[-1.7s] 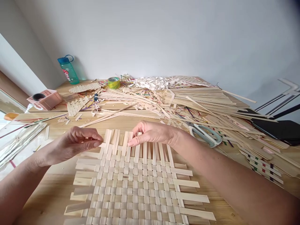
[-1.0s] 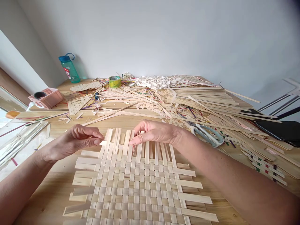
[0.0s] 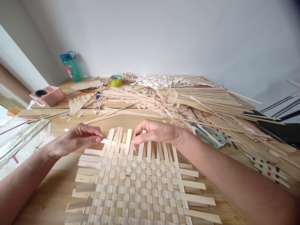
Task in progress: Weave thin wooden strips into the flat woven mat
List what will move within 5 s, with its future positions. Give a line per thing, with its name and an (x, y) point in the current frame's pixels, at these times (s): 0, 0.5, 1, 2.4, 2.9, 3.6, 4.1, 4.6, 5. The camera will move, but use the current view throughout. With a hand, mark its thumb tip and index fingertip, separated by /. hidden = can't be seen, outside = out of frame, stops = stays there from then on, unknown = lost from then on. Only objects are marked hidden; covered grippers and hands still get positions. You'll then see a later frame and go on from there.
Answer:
woven wooden strip mat: (137, 187) (137, 188) (137, 189) (135, 188) (135, 186) (134, 186) (132, 184) stops
left hand: (102, 141)/(104, 143) (104, 141)/(104, 145) (106, 142)/(107, 146) (107, 140)/(104, 144) (106, 141)/(103, 144) (106, 142)/(103, 144) (103, 142)/(103, 144) (105, 142)/(103, 145) (107, 138)/(108, 135)
right hand: (130, 144)/(133, 149) (131, 144)/(131, 148) (131, 145)/(130, 150) (132, 143)/(123, 131) (130, 143)/(122, 128) (129, 142)/(123, 130) (131, 143)/(133, 137) (133, 145)/(141, 144) (135, 144)/(142, 143)

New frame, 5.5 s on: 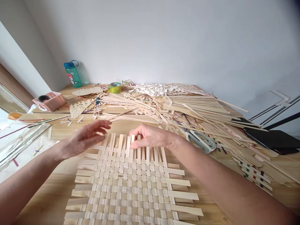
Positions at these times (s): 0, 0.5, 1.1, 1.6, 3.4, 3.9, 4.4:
woven wooden strip mat: (130, 189) (128, 190) (127, 191) (126, 188) (124, 187) stops
left hand: (106, 135)/(111, 126) (128, 144)/(127, 138) (126, 151)/(128, 139) (127, 153)/(123, 150) (94, 149)/(93, 154) unknown
right hand: (129, 149)/(137, 148) (128, 149)/(134, 149) (125, 149)/(132, 149) (128, 148)/(132, 149) (127, 148)/(127, 150) (126, 146)/(127, 149) (127, 149)/(118, 133)

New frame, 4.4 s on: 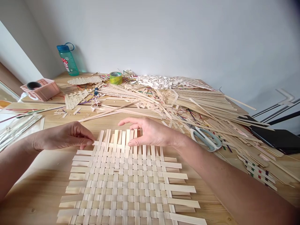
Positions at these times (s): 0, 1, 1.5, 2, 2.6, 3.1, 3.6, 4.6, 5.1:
woven wooden strip mat: (124, 187) (123, 188) (122, 188) (122, 187) (122, 185) (121, 182) (120, 178) (123, 178) (123, 179)
thin wooden strip: (95, 143) (93, 144) (87, 144) (88, 144) (88, 141) (91, 140) (92, 139) (93, 138) (94, 138)
left hand: (92, 142)/(86, 151) (91, 144)/(82, 151) (105, 113)/(109, 114) (123, 141)/(120, 142) (111, 128)/(114, 121) (92, 140)/(86, 147) (90, 138)/(83, 146) (89, 138)/(85, 145) (93, 136)/(88, 140)

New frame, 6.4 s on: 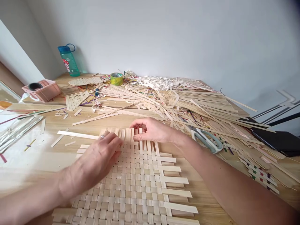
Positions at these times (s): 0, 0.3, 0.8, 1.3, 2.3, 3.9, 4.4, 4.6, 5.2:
woven wooden strip mat: (122, 185) (123, 183) (121, 186) (123, 185) (123, 186) (123, 187) (123, 187) (123, 187) (120, 192)
left hand: (116, 147)/(119, 150) (115, 149)/(121, 152) (116, 149)/(124, 145) (117, 150)/(124, 147) (114, 153)/(124, 150) (123, 157)/(128, 160) (123, 156)/(127, 161) (121, 155)/(127, 158) (101, 138)/(103, 136)
right hand: (134, 139)/(129, 132) (131, 133)/(129, 132) (129, 136)/(130, 134) (127, 139)/(127, 133) (130, 140)/(134, 144) (131, 143)/(137, 144) (130, 136)/(134, 136) (137, 124)/(138, 124) (151, 152)/(150, 138)

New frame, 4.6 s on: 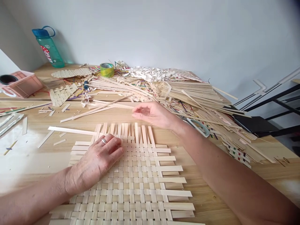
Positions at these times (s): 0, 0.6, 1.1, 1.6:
woven wooden strip mat: (120, 179) (117, 185) (122, 184) (120, 179)
left hand: (116, 150)/(123, 152) (94, 133)/(96, 132) (90, 135)/(84, 142) (86, 130)/(84, 135)
right hand: (131, 117)/(132, 117) (146, 143)/(144, 130) (155, 148)/(148, 142) (155, 152)/(145, 142)

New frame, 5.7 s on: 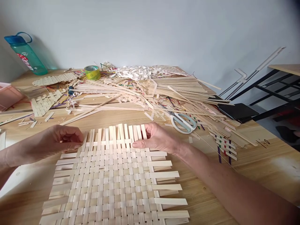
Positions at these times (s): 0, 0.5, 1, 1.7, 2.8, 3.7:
left hand: (81, 142)/(78, 147) (108, 124)/(107, 113) (136, 138)/(129, 141) (134, 141)/(131, 143) (130, 137)/(127, 140) (132, 136)/(130, 141)
right hand: (133, 147)/(141, 143) (133, 150)/(137, 144) (138, 159)/(144, 152) (135, 159)/(143, 153) (135, 160)/(138, 156) (136, 159)/(139, 154)

